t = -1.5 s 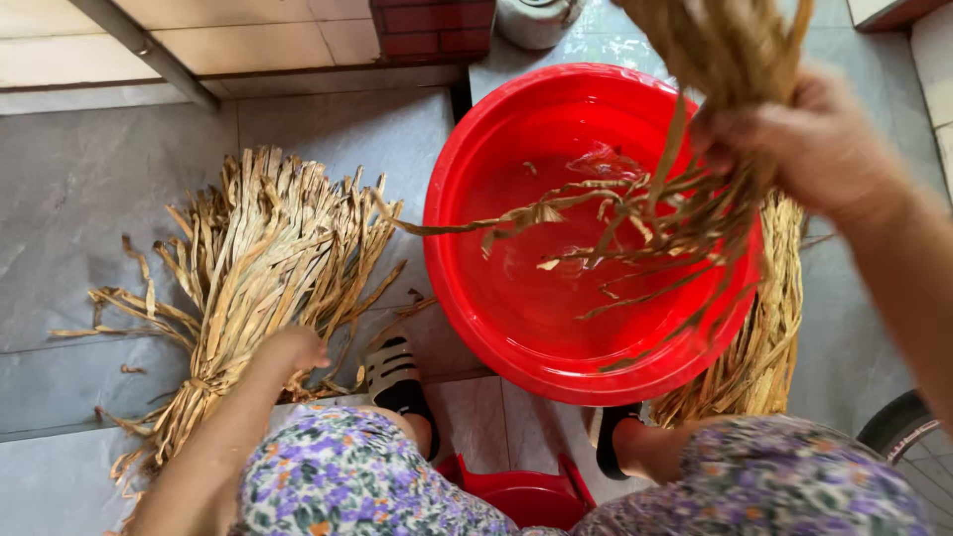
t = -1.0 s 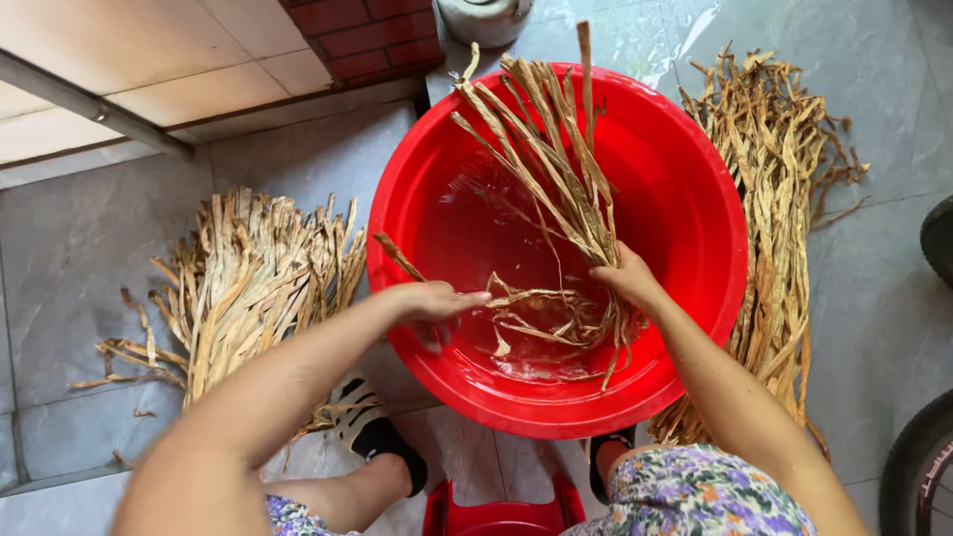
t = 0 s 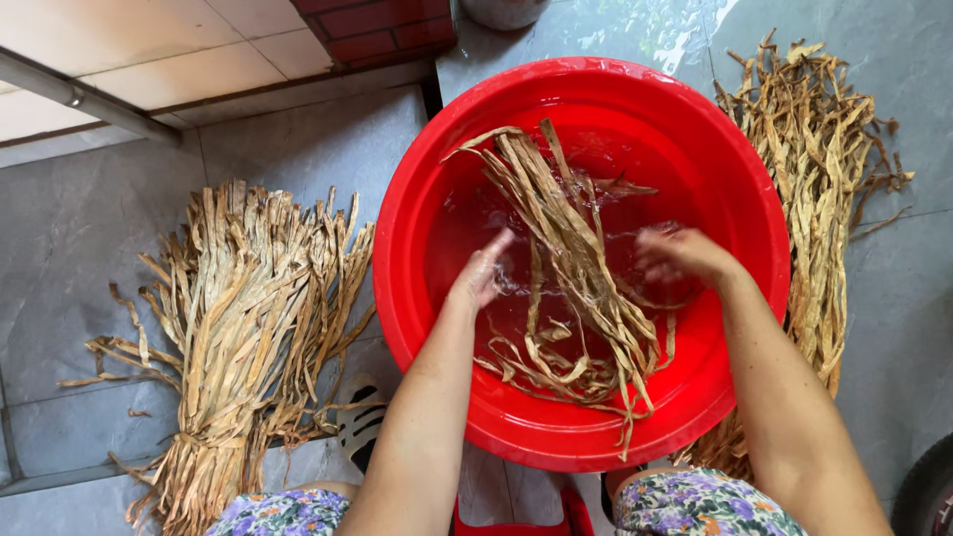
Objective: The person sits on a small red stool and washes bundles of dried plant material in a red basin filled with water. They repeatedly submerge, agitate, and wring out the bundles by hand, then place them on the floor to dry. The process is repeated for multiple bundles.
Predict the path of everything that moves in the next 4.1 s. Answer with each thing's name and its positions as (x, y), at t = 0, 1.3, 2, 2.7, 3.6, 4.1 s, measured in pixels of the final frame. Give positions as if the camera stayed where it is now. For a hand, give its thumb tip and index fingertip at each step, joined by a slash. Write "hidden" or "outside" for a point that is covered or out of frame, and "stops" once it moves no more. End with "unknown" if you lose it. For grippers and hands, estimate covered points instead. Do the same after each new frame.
bundle of dried plant strips: (581, 275) (586, 289) (561, 288) (585, 240) (558, 261) (547, 279)
left hand: (514, 237)/(514, 241) (543, 252)/(539, 259) (575, 256)/(577, 264) (560, 188)/(561, 202) (506, 236)/(504, 240) (518, 251)/(517, 258)
right hand: (644, 237)/(642, 255) (598, 231)/(600, 233) (567, 259)/(558, 248) (600, 236)/(604, 211) (646, 220)/(639, 186) (569, 247)/(560, 262)

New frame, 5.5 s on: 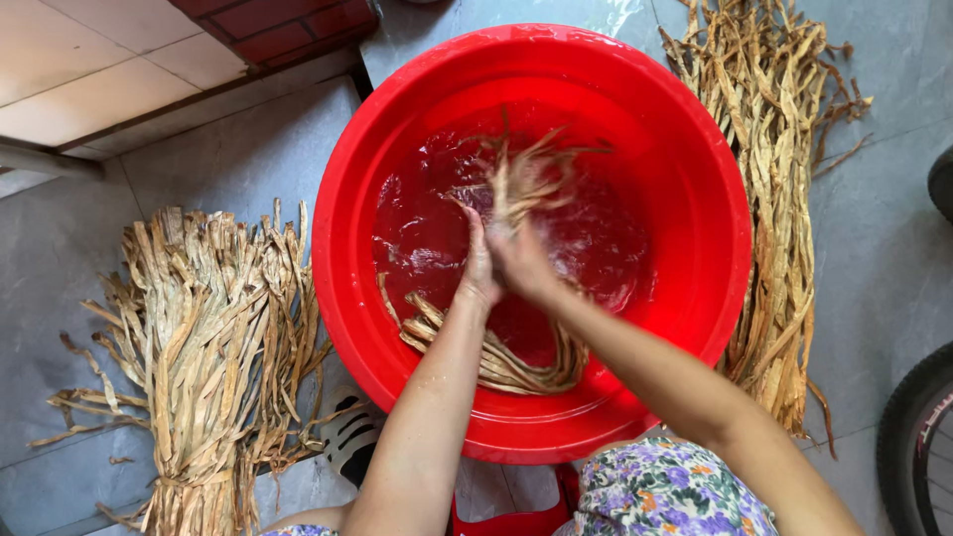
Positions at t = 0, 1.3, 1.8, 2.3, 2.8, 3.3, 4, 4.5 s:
bundle of dried plant strips: (533, 305) (515, 307) (537, 290) (577, 295) (580, 317) (558, 309) (558, 295) (544, 306)
left hand: (467, 217)/(528, 221) (487, 226)/(520, 219) (502, 241)/(513, 245) (529, 249)/(509, 240) (507, 394)/(501, 378) (492, 281)/(506, 240) (457, 226)/(441, 240) (486, 246)/(508, 253)
right hand: (496, 220)/(501, 217) (482, 260)/(486, 224) (541, 233)/(547, 218) (615, 189)/(588, 208) (591, 246)/(599, 233) (528, 240)/(524, 236) (514, 265)/(535, 236) (517, 227)/(516, 249)

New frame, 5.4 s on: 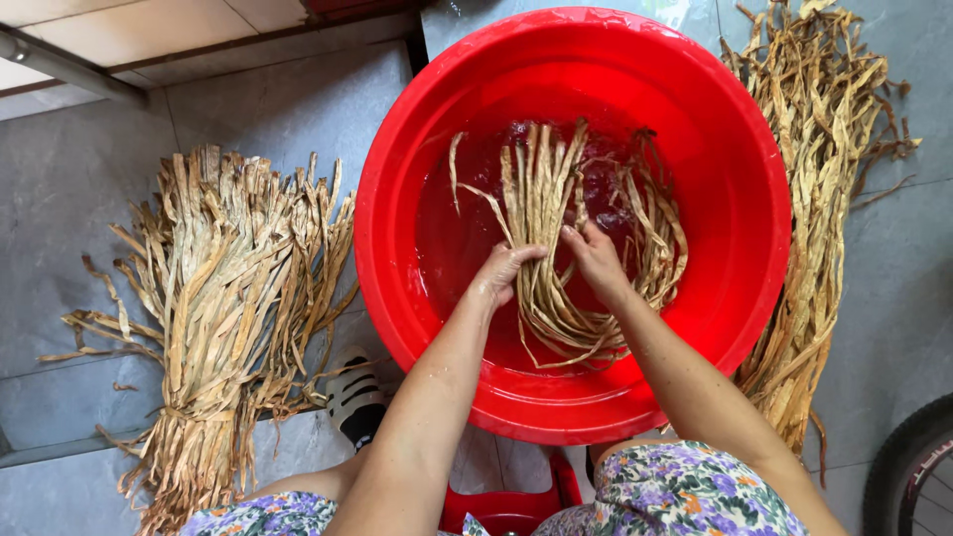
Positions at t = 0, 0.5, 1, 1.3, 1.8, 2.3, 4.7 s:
bundle of dried plant strips: (554, 283) (563, 286) (560, 302) (566, 302) (597, 175) (676, 85) hidden
left hand: (547, 245)/(549, 241) (565, 257)/(566, 250) (581, 298)/(580, 285) (540, 250)/(524, 255) (604, 237)/(598, 193) (574, 144)/(582, 66) (396, 222)/(387, 157)
right hand: (569, 226)/(557, 222) (575, 205)/(569, 206) (535, 246)/(543, 227) (558, 237)/(544, 242) (572, 127)/(578, 88) outside unknown

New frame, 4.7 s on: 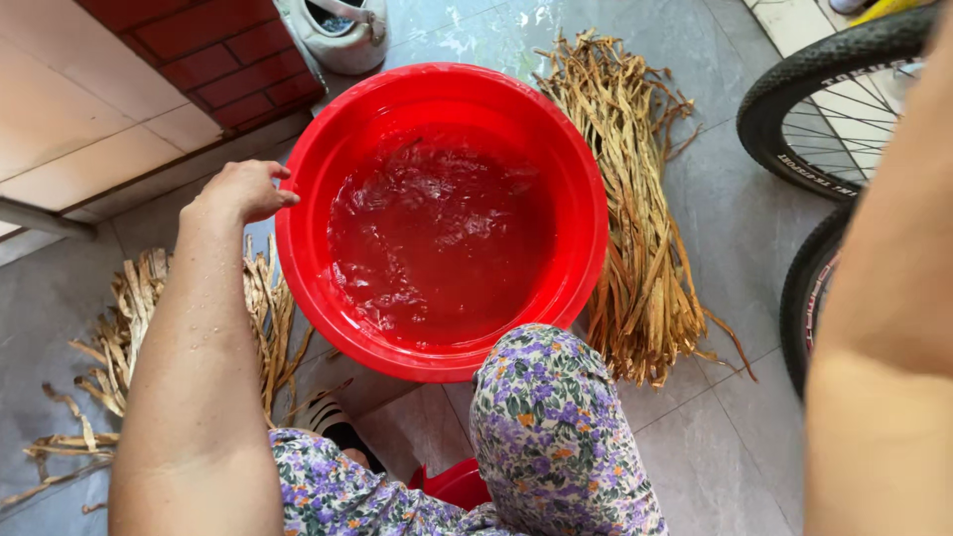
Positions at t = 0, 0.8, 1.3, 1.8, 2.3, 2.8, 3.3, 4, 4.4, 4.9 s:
bundle of dried plant strips: (276, 342) (276, 342) (276, 342) (276, 342) (272, 367) (253, 368) (105, 293) (397, 133) (461, 222) (511, 258)
left hand: (299, 204)/(288, 174) (266, 224)/(254, 192) (142, 330)/(125, 303) (253, 402)/(238, 402) (286, 408)/(253, 409) (252, 398)/(252, 402) (89, 331)/(64, 330) (390, 165)/(374, 152) (472, 265)/(465, 266) (491, 288)/(477, 308)

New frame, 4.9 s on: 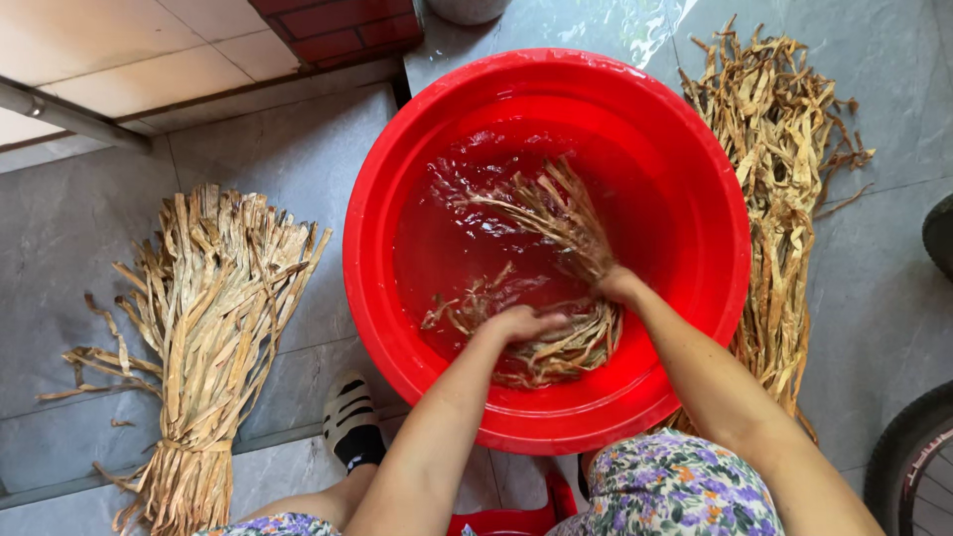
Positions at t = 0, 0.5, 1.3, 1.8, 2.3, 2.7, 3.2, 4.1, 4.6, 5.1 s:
bundle of dried plant strips: (593, 283) (619, 236) (595, 281) (520, 267) (536, 275) (557, 283) (554, 280) (551, 277) (565, 258) (565, 232)
left hand: (565, 327)/(538, 332) (550, 308)/(537, 319) (529, 284)/(521, 293) (489, 219)/(525, 230) (515, 231)/(536, 232) (511, 231)/(521, 234) (528, 241)/(538, 244) (556, 249)/(553, 255) (553, 269)/(524, 258) (591, 278)/(564, 238)
right hand: (586, 292)/(592, 281) (612, 225)/(600, 196) (585, 284)/(603, 262) (479, 256)/(495, 221) (497, 258)/(505, 229) (610, 185)/(607, 196) (529, 224)/(521, 221) (554, 203)/(561, 207) (557, 251)/(554, 248) (557, 205)/(557, 203)

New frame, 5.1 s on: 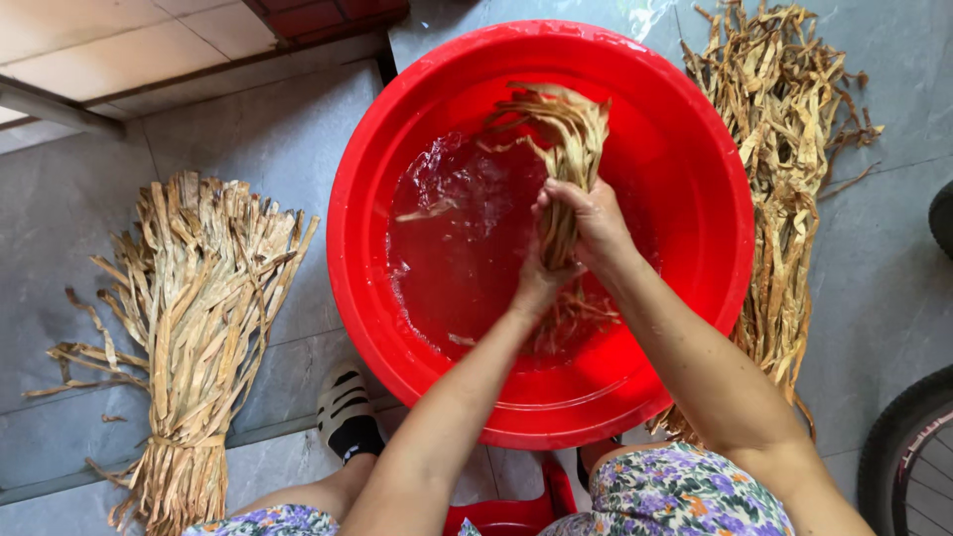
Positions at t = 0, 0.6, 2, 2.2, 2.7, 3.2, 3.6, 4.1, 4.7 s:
bundle of dried plant strips: (563, 216) (615, 221) (587, 326) (580, 332) (532, 313) (518, 322) (488, 326) (513, 258) (545, 292)
left hand: (591, 261)/(562, 218) (567, 264)/(535, 271) (493, 220)/(519, 229) (490, 222)/(518, 223) (519, 253)/(507, 248) (567, 314)/(568, 250) (552, 359)/(547, 341) (546, 231)/(541, 214) (568, 260)/(542, 238)
right hand: (555, 184)/(555, 182) (603, 213)/(599, 209) (502, 225)/(508, 194) (491, 237)/(499, 206) (532, 240)/(527, 232) (562, 352)/(564, 321) (568, 267)/(565, 240) (588, 264)/(583, 271) (553, 251)/(550, 246)

